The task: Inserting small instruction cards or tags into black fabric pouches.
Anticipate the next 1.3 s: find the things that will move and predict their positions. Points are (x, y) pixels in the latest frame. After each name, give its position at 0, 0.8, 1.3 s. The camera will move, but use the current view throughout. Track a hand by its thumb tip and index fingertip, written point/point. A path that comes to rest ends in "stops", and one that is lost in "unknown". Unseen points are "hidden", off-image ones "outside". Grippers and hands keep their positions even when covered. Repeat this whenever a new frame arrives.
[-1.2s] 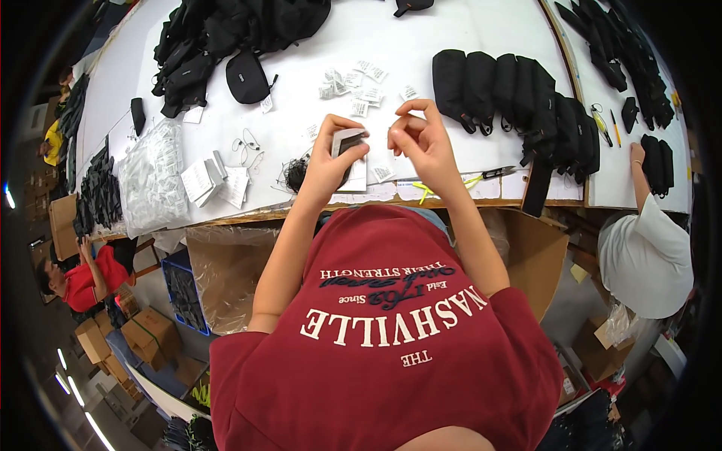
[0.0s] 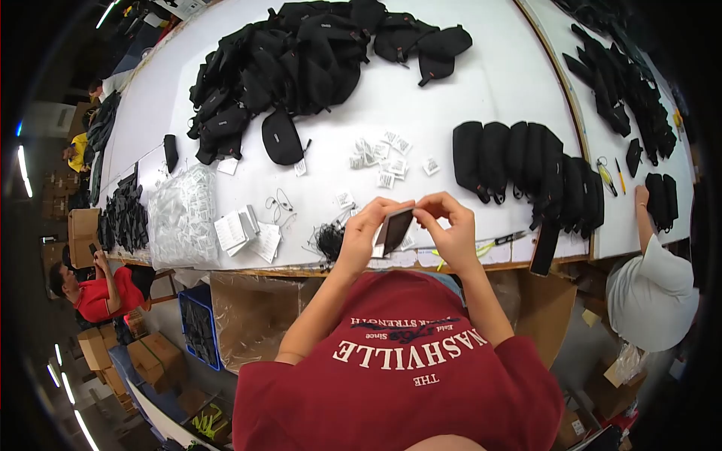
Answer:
black and white tag cards with string: (396, 230) (393, 196) (405, 192)
left hand: (391, 212)/(407, 206) (330, 119)/(301, 83) (313, 96)/(315, 73)
right hand: (416, 214)/(418, 209) (406, 188)/(411, 192) (420, 184)/(424, 188)

